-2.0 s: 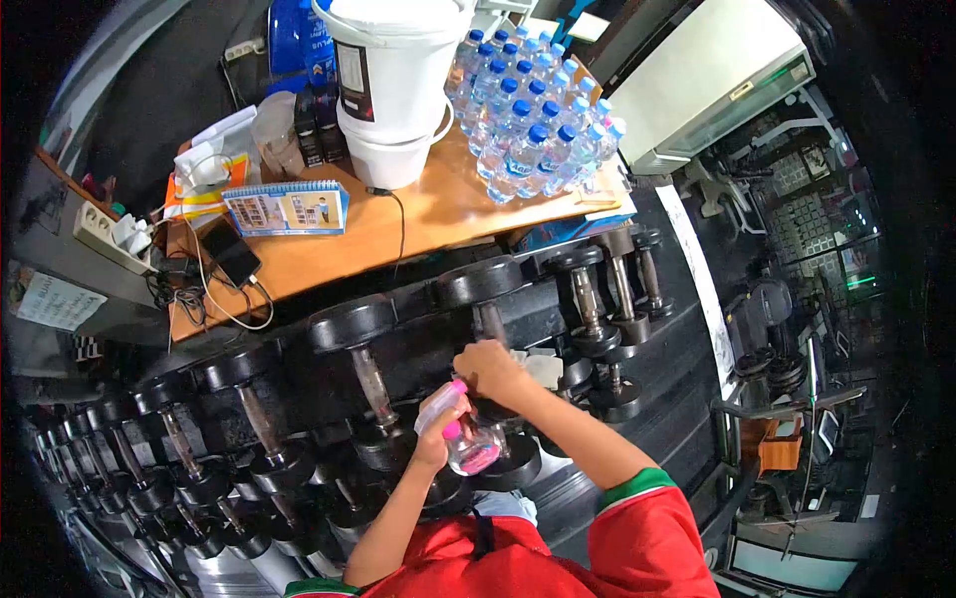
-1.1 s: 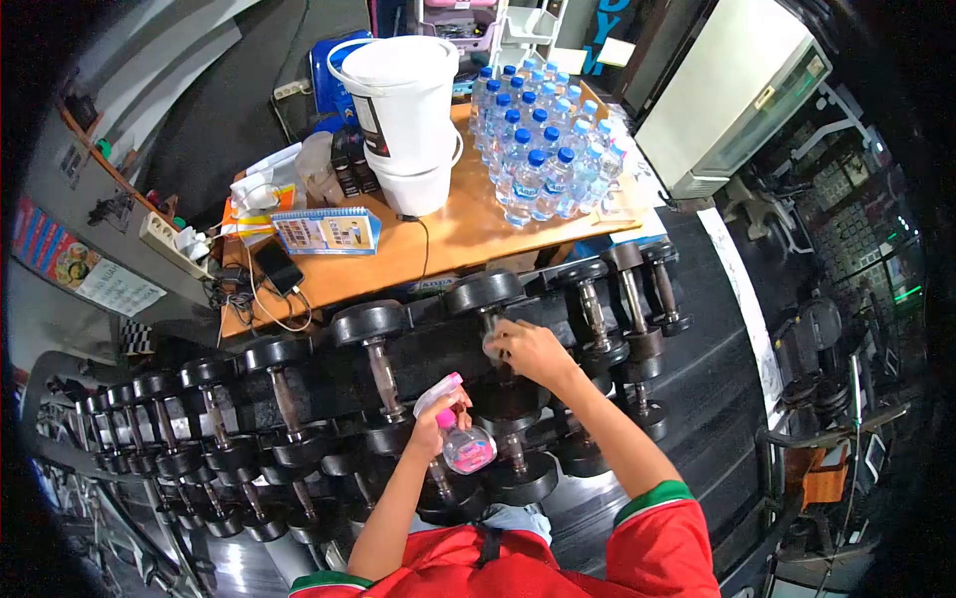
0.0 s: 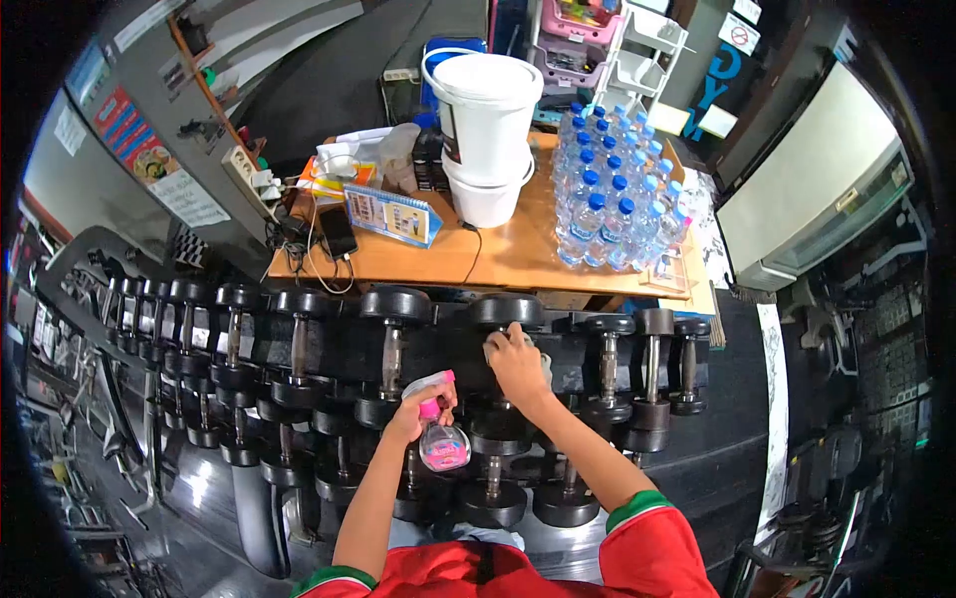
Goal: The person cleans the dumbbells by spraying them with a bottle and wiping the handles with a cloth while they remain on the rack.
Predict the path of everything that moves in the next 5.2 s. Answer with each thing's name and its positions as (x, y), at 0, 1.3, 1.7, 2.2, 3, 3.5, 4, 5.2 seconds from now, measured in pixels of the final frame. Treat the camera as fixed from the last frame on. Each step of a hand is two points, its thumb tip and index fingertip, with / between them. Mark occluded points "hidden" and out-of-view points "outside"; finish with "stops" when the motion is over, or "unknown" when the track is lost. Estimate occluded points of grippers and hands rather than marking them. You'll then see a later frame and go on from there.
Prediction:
clear spray bottle with pink nozzle: (439, 434) (432, 436) (431, 439) (444, 413) (449, 422) (437, 418) stops
gray cleaning cloth: (535, 362) (498, 398) (498, 401) (503, 403) (523, 396) (505, 337) (536, 345) (511, 331)
left hand: (437, 385)/(445, 399) (443, 392)/(450, 403) (441, 387)/(451, 401) (477, 359)/(475, 372) (474, 373)/(472, 376) (447, 379)/(448, 380) stops
right hand: (501, 358)/(493, 349) (493, 400)/(489, 386) (493, 401)/(492, 384) (500, 402)/(499, 386) (522, 401)/(527, 383) (508, 341)/(511, 329) (536, 340)/(548, 338) (504, 327)/(501, 322)

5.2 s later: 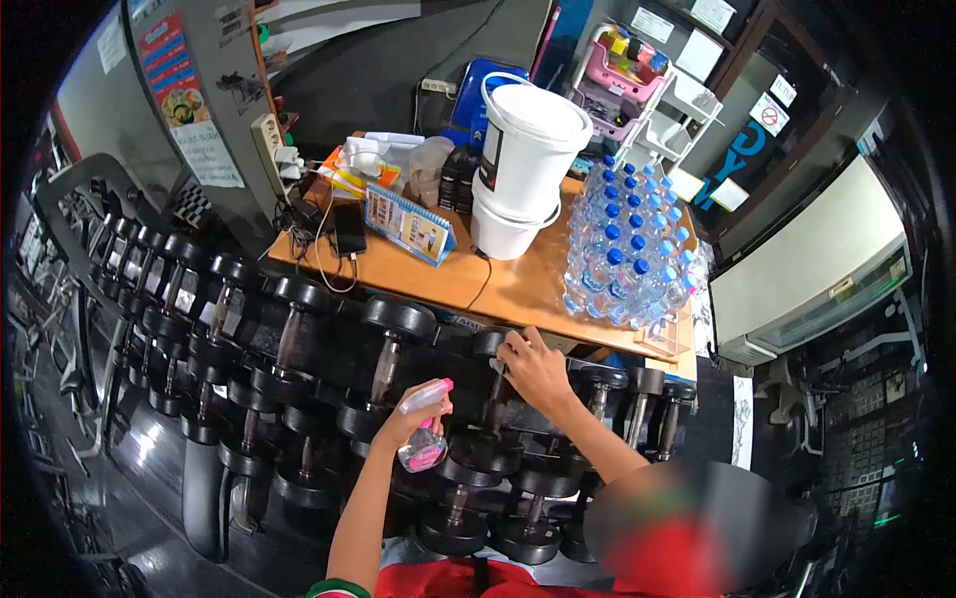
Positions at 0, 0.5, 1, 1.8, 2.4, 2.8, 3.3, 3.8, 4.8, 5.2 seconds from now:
clear spray bottle with pink nozzle: (423, 437) (417, 437) (413, 435) (415, 440) (457, 407) (473, 399) (469, 390) (448, 395) (424, 387) (435, 381)
gray cleaning cloth: (515, 368) (516, 368) (515, 362) (561, 419) (539, 396) (543, 376) (531, 351) (527, 339) (516, 355) (517, 366)
left hand: (447, 407)/(447, 403) (452, 411)/(446, 406) (448, 415)/(443, 411) (446, 408)/(449, 407) (482, 379)/(478, 381) (490, 379)/(484, 383) (485, 371)/(484, 377) (446, 367)/(452, 373) (435, 357)/(440, 355) (449, 353)/(453, 354)
right hand: (510, 363)/(508, 357) (465, 356)/(468, 354) (466, 358)/(470, 353) (567, 383)/(588, 377) (554, 361)/(556, 362) (555, 365)/(556, 354) (527, 380)/(529, 354) (532, 360)/(525, 344) (490, 332)/(487, 330) (474, 344)/(477, 338)

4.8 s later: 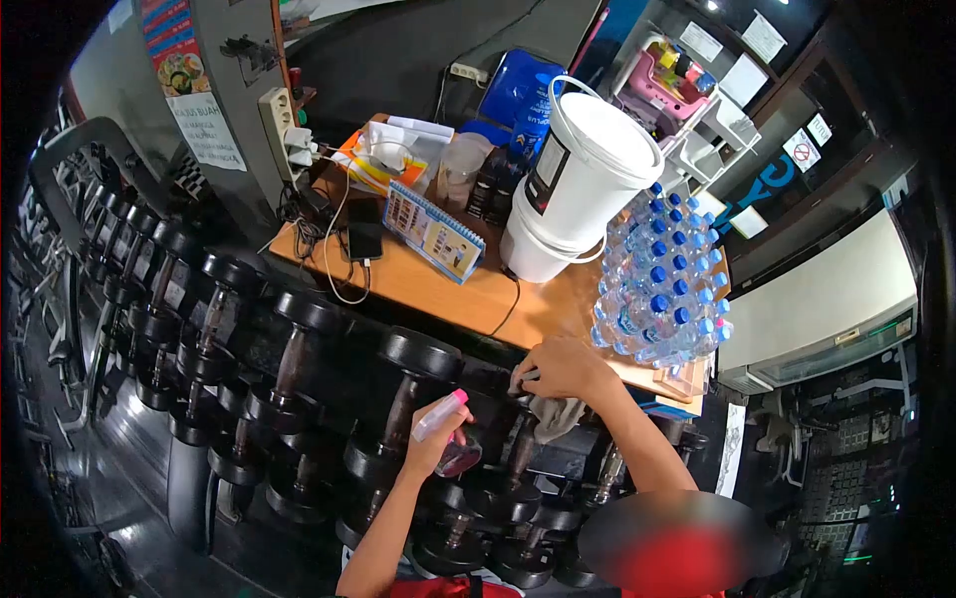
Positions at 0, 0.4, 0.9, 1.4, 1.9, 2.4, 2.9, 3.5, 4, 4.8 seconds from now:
clear spray bottle with pink nozzle: (451, 443) (463, 436) (484, 421) (494, 410) (500, 409) (501, 407) (497, 424) (549, 504) (561, 551) (547, 536)
gray cleaning cloth: (553, 413) (547, 416) (594, 384) (570, 381) (582, 389) (578, 384) (598, 395) (649, 523) (625, 558) (615, 535)
left hand: (466, 411)/(469, 406) (481, 407)/(483, 404) (504, 391)/(507, 400) (498, 383)/(497, 400) (492, 383)/(496, 400) (495, 382)/(498, 398) (494, 380)/(495, 398) (620, 486)/(605, 481) (616, 531)/(595, 533) (592, 518)/(587, 508)
right hand: (528, 386)/(523, 380) (504, 389)/(506, 380) (587, 364)/(580, 358) (545, 369)/(533, 365) (563, 376)/(555, 374) (585, 391)/(570, 382) (587, 385)/(578, 378) (678, 498)/(662, 498) (639, 547)/(643, 533) (620, 531)/(636, 514)

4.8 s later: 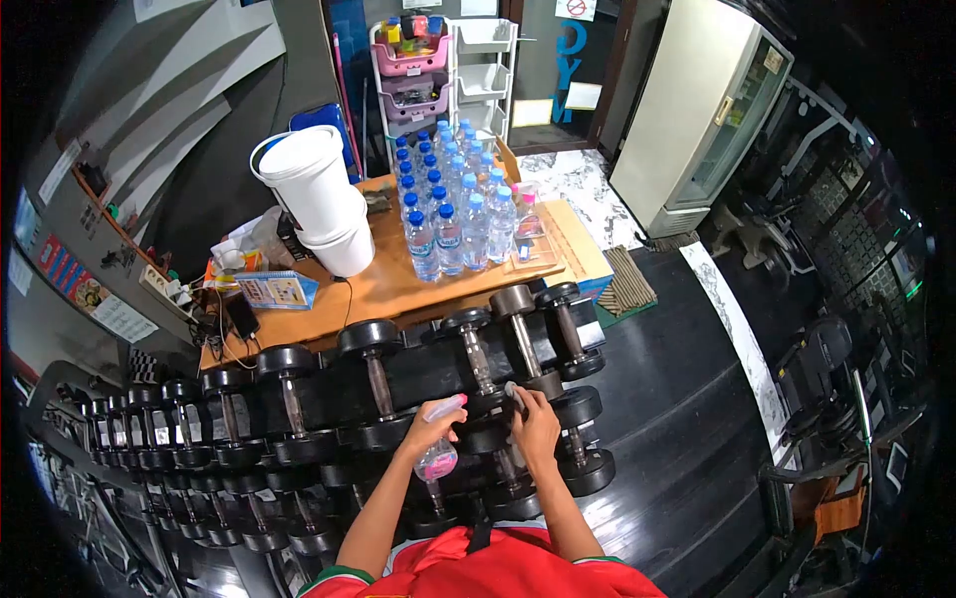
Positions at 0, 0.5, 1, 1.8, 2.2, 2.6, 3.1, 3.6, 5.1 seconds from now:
clear spray bottle with pink nozzle: (436, 447) (438, 446) (434, 449) (419, 458) (424, 458) (428, 459) (431, 459) (435, 458) (440, 439)
gray cleaning cloth: (515, 419) (508, 431) (474, 406) (482, 403) (479, 433) (507, 453) (468, 430) (487, 424) (515, 376)
left hand: (463, 411)/(466, 407) (457, 406)/(460, 412) (433, 401)/(443, 414) (424, 412)/(432, 425) (427, 412)/(434, 427) (437, 413)/(444, 427) (432, 412)/(438, 424) (433, 412)/(439, 423) (438, 395)/(447, 408)
right hand: (520, 412)/(519, 388) (517, 410)/(518, 389) (477, 426)/(465, 411) (492, 419)/(471, 403) (459, 433)/(457, 424) (524, 436)/(526, 423) (493, 415)/(498, 410) (513, 403)/(510, 402) (511, 373)/(506, 370)

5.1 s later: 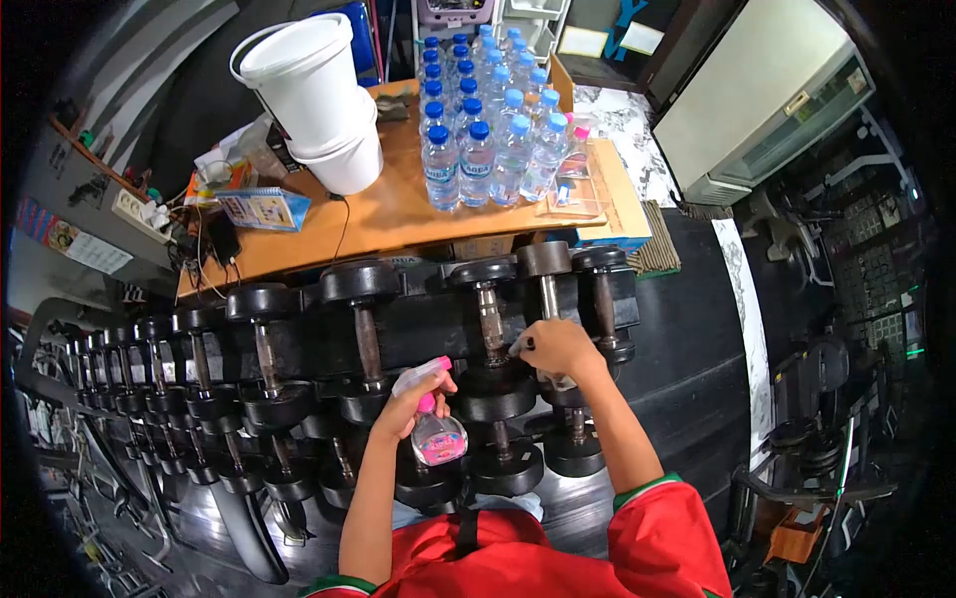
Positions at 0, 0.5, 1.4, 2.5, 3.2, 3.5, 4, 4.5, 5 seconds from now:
clear spray bottle with pink nozzle: (435, 428) (434, 417) (436, 416) (432, 421) (432, 424) (433, 425) (434, 424) (434, 423) (439, 405)
gray cleaning cloth: (535, 354) (550, 369) (548, 362) (493, 336) (512, 308) (515, 347) (517, 344) (513, 295) (501, 299)
left hand: (439, 373)/(449, 388) (444, 372)/(450, 384) (443, 371)/(449, 380) (445, 370)/(450, 384) (444, 372)/(450, 385) (446, 373)/(451, 384) (443, 372)/(449, 384) (444, 372)/(449, 386) (434, 347)/(443, 356)
right hand: (531, 352)/(525, 343) (530, 361)/(525, 356) (466, 366)/(470, 356) (500, 345)/(488, 348) (508, 302)/(509, 287) (508, 349)/(516, 341) (508, 342)/(521, 338) (512, 280)/(515, 258) (475, 298)/(458, 274)

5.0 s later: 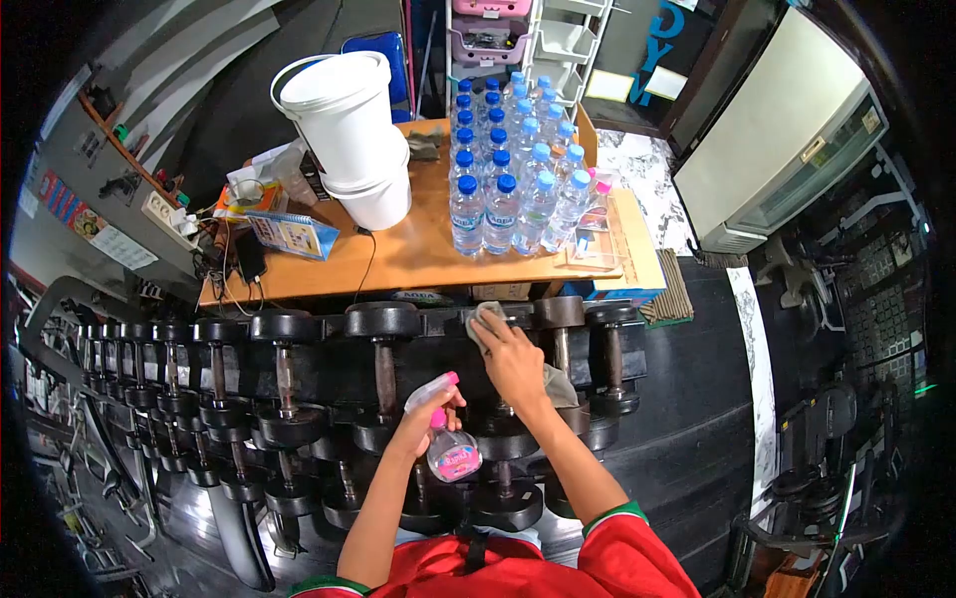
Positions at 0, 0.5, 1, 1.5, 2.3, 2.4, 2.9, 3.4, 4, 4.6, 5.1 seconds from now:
clear spray bottle with pink nozzle: (450, 443) (439, 422) (442, 415) (444, 392) (443, 393) (445, 394) (492, 446) (527, 452) (518, 458) (513, 463) (511, 462)
gray cleaning cloth: (515, 348) (480, 320) (499, 345) (528, 325) (535, 318) (546, 315) (603, 466) (589, 507) (599, 453) (583, 440) (575, 457)
left hand: (449, 388)/(456, 398) (437, 364)/(446, 375) (442, 360)/(451, 359) (454, 338)/(465, 349) (458, 341)/(467, 350) (460, 344)/(468, 349) (551, 430)/(537, 437) (568, 444)/(554, 441) (565, 433)/(553, 438) (559, 432)/(552, 437) (554, 418)/(554, 409)
right hand: (491, 346)/(478, 323) (488, 329)/(478, 319) (469, 321)/(475, 312) (486, 312)/(509, 312) (513, 304)/(517, 306) (548, 292)/(548, 287) (634, 448)/(619, 441) (607, 490)/(611, 474) (599, 455)/(611, 434) (595, 429)/(600, 418) (588, 442)/(595, 426)

